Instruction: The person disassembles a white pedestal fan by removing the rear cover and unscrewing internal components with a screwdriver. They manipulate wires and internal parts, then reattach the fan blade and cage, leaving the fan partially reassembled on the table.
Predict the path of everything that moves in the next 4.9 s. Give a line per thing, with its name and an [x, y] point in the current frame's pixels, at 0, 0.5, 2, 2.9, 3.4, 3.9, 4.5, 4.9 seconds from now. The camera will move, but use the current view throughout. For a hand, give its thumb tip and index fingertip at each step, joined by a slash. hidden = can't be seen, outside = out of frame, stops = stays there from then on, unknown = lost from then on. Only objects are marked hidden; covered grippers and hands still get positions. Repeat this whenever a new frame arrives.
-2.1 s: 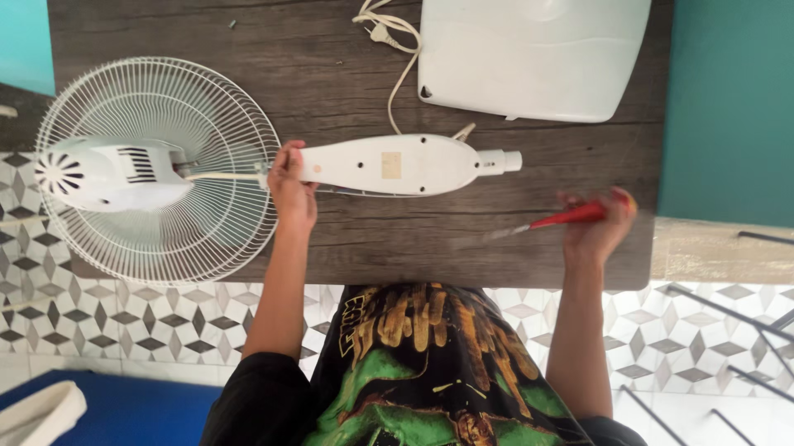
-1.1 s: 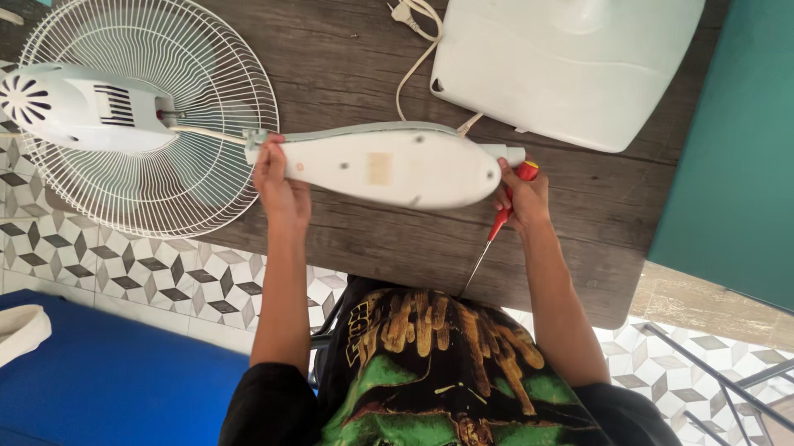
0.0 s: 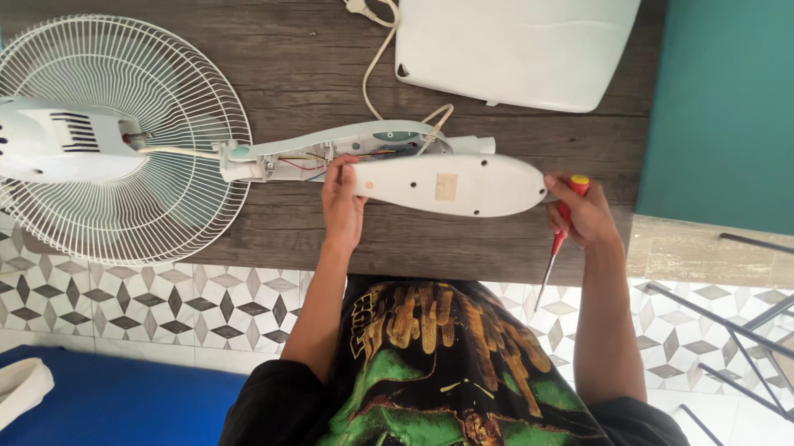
red-handled screwdriver: [560, 238] [567, 241] [567, 242] [538, 227] [564, 228] [568, 216] [586, 208] [655, 203]
white oval plastic cover: [447, 186] [448, 213] [458, 204] [509, 214] [509, 214] [495, 196] [493, 195] [488, 199]
left hand: [346, 168]/[355, 163] [370, 206]/[373, 201] [407, 232]/[386, 188] [471, 233]/[473, 230] [523, 226]/[508, 167] [497, 229]/[496, 163] [496, 228]/[496, 164] [493, 238]/[493, 169]
right hand: [551, 179]/[542, 182] [528, 225]/[528, 219] [543, 191]/[542, 183] [584, 204]/[592, 191] [562, 220]/[560, 214] [568, 211]/[571, 209] [587, 206]/[589, 201] [671, 201]/[681, 201]

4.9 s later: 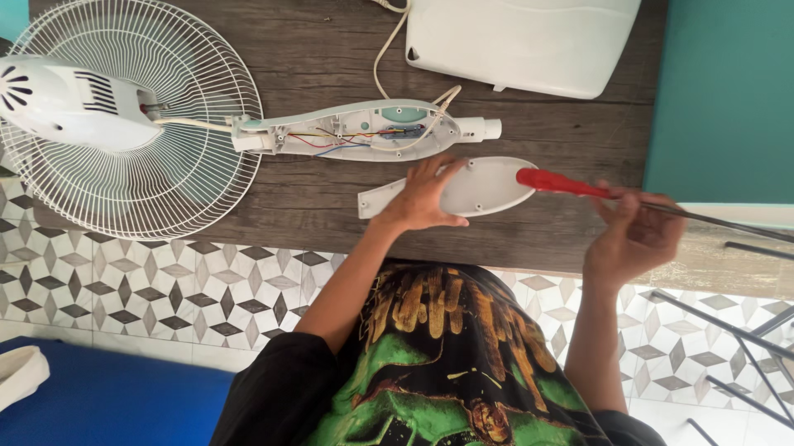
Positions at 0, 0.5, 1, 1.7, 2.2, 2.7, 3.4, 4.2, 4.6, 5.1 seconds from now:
red-handled screwdriver: [614, 195] [635, 183] [551, 171] [362, 176] [319, 82] [353, 38] [377, 75] [534, 226] [538, 222] [519, 203]
white oval plastic cover: [454, 188] [399, 134] [339, 121] [294, 76] outside outside [294, 19] stops
small metal screw: hidden hidden hidden hidden [386, 200] [386, 200] hidden hidden hidden [453, 170]
left hand: [464, 231]/[466, 162] [394, 168]/[393, 129] [296, 111]/[354, 111] [276, 77]/[278, 63] [286, 33]/outside [293, 38]/outside [308, 44]/[311, 27] [383, 194]/[378, 171] [411, 189]/[409, 169] [450, 194]/[454, 176]
right hand: [629, 192]/[639, 193] [667, 186]/[675, 183] [591, 158]/[594, 151] [327, 157]/[336, 139] [288, 43]/[303, 39] outside [385, 15]/[369, 21] [534, 232]/[540, 212] [539, 230]/[539, 208] [520, 211]/[514, 191]

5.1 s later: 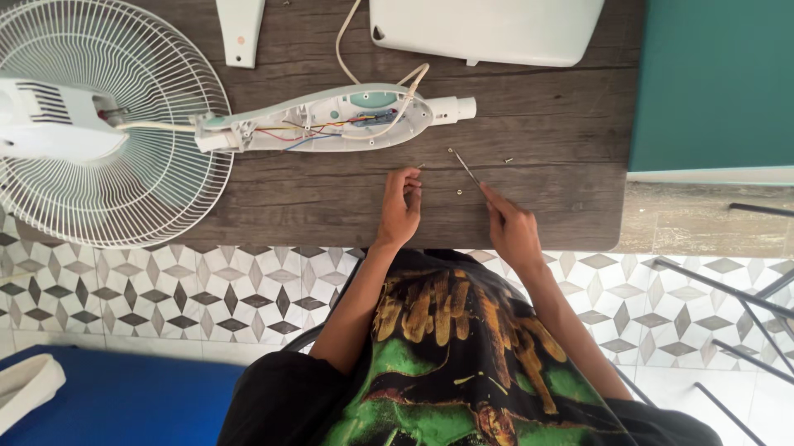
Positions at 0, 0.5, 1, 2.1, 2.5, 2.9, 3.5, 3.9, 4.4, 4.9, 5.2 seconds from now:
red-handled screwdriver: [489, 197] [487, 196] [498, 200] [510, 222] [527, 226] [518, 216] [524, 212] [541, 207] [537, 209] [521, 225] [525, 229]
small metal screw: [421, 165] [416, 157] [416, 161] [451, 178] [451, 178] [451, 178] hidden hidden hidden hidden hidden
small metal screw: [450, 150] [446, 155] [461, 156] [492, 172] [492, 172] [492, 172] [496, 169] [517, 162] [512, 159] stops
small metal screw: [459, 191] [459, 191] [459, 191] [476, 191] [493, 185] [483, 177] [494, 171] [516, 163] [511, 161] [484, 178] [485, 179]
small metal screw: [509, 160] [509, 160] [509, 160] [509, 160] [509, 160] [509, 160] [509, 160] [519, 155] [520, 158] [519, 186] [519, 186]
left hand: [418, 190]/[419, 171] [418, 170]/[411, 148] [421, 170]/[419, 151] [454, 189]/[459, 179] outside [506, 345]/[529, 334] [435, 183]/[438, 172] [451, 187]/[456, 174] [462, 179]/[468, 164] [478, 151]/[500, 152] [465, 145]/[497, 151]
right hand: [491, 205]/[483, 185] [489, 201]/[481, 183] [499, 207]/[489, 188] [516, 232]/[507, 213] [529, 236]/[522, 216] [518, 221]/[512, 202] [526, 220]/[521, 201] [541, 214]/[537, 197] [537, 217]/[533, 200] [522, 235]/[515, 215] [524, 235]/[517, 216]

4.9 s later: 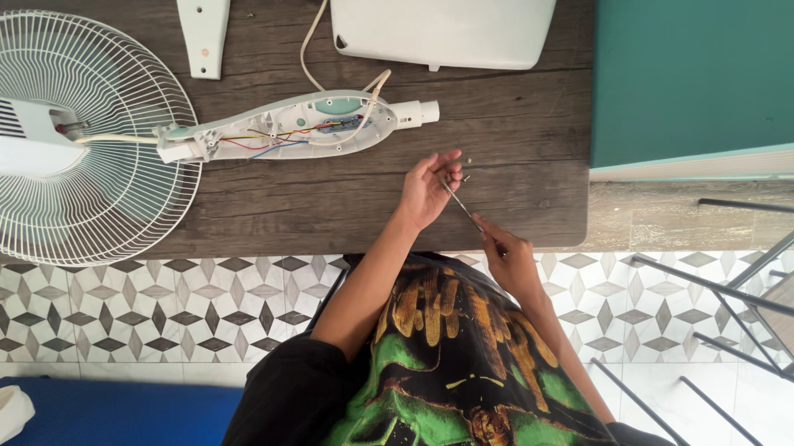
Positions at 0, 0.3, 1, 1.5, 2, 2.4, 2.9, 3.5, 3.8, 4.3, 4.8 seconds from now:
red-handled screwdriver: [483, 227] [486, 230] [495, 232] [483, 232] [493, 222] [486, 227] [474, 241] [468, 244] [497, 211] [486, 222] [494, 210]
small metal screw: [444, 181] [446, 181] [458, 183] [462, 176] [463, 174] [452, 175] [426, 192] [409, 194] stops
small metal screw: [466, 177] [466, 177] [466, 177] [470, 191] [473, 203] [468, 208] [460, 215] stops
left hand: [437, 154]/[459, 154] [424, 148]/[456, 153] [400, 155]/[430, 156] [400, 156]/[435, 157] [398, 159]/[436, 158] [394, 158]/[435, 158] [385, 157]/[427, 152] stops
right hand: [483, 237]/[476, 216] [486, 237]/[478, 218] [496, 237]/[489, 221] [483, 238]/[475, 219] [497, 229]/[490, 213] [488, 236]/[482, 217] [475, 247]/[466, 230] [473, 252]/[462, 235] [497, 216]/[491, 197] [486, 227]/[481, 208] [493, 210]/[488, 193]

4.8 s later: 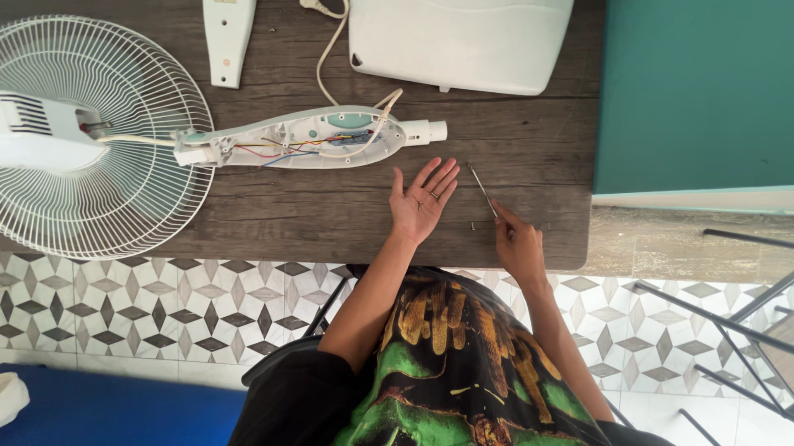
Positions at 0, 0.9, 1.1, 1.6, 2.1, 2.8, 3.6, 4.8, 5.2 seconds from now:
red-handled screwdriver: [500, 219] [483, 254] [490, 253] [498, 258] [483, 252] [480, 248] [490, 258] [492, 250] [486, 246]
small metal screw: [433, 195] [444, 183] [446, 179] [441, 186] [427, 187] [434, 180] hidden [448, 194] [437, 177]
small metal screw: [469, 165] [430, 194] [432, 190] [430, 196] [416, 196] [420, 189] hidden [434, 203] [428, 189]
small metal screw: [473, 225] [473, 225] [473, 225] [473, 225] [473, 225] [473, 225] [473, 225] [445, 187] [431, 171]
left hand: [393, 168]/[440, 160] [402, 153]/[452, 142] [403, 153]/[451, 141] [402, 153]/[449, 145] [385, 159]/[432, 148] [389, 152]/[439, 140] [398, 157]/[439, 158] [410, 163]/[459, 162] [399, 153]/[443, 149]
right hand: [499, 219]/[494, 202] [485, 259]/[473, 238] [492, 258]/[481, 239] [499, 258]/[488, 241] [481, 253]/[471, 237] [480, 251]/[472, 234] [488, 259]/[480, 242] [491, 253]/[482, 234] [486, 250]/[477, 233]

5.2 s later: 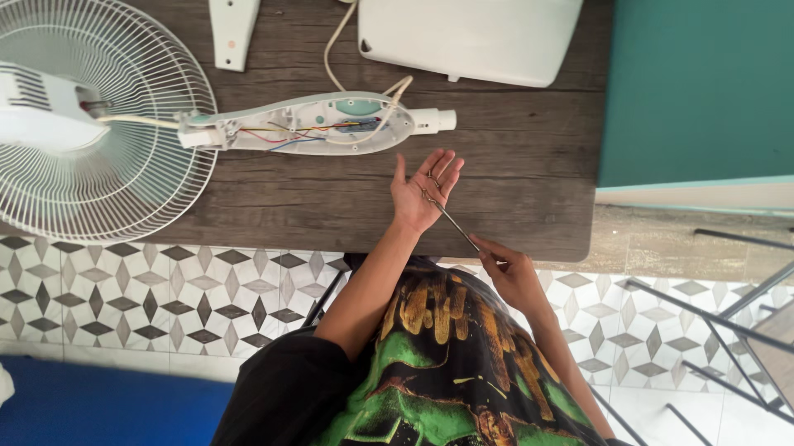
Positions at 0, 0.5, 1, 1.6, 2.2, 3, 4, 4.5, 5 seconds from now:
red-handled screwdriver: [481, 250] [447, 230] [395, 218] [330, 151] [317, 94] [335, 125] [432, 235] [467, 202] [486, 165]
small metal screw: [434, 180] hidden hidden hidden [304, 61] [294, 55] stops
small metal screw: [424, 192] hidden hidden hidden [306, 62] [305, 43] stops
small metal screw: [422, 195] hidden hidden hidden [302, 65] [316, 55] stops
small metal screw: [429, 175] hidden hidden hidden [303, 55] [314, 36] stops
left hand: [397, 155]/[441, 152] [357, 139]/[395, 138] [307, 109]/[318, 115] [272, 52]/[280, 57] [266, 39]/[282, 31] [225, 43]/[243, 38] [363, 155]/[359, 121] [363, 150]/[351, 131] [361, 150]/[348, 146]
right hand: [481, 254]/[472, 237] [449, 236]/[437, 218] [390, 220]/[382, 200] [318, 133]/[316, 115] [304, 78]/[306, 68] [331, 107]/[333, 82] [435, 216]/[431, 194] [487, 181]/[443, 181] [476, 155]/[450, 165]

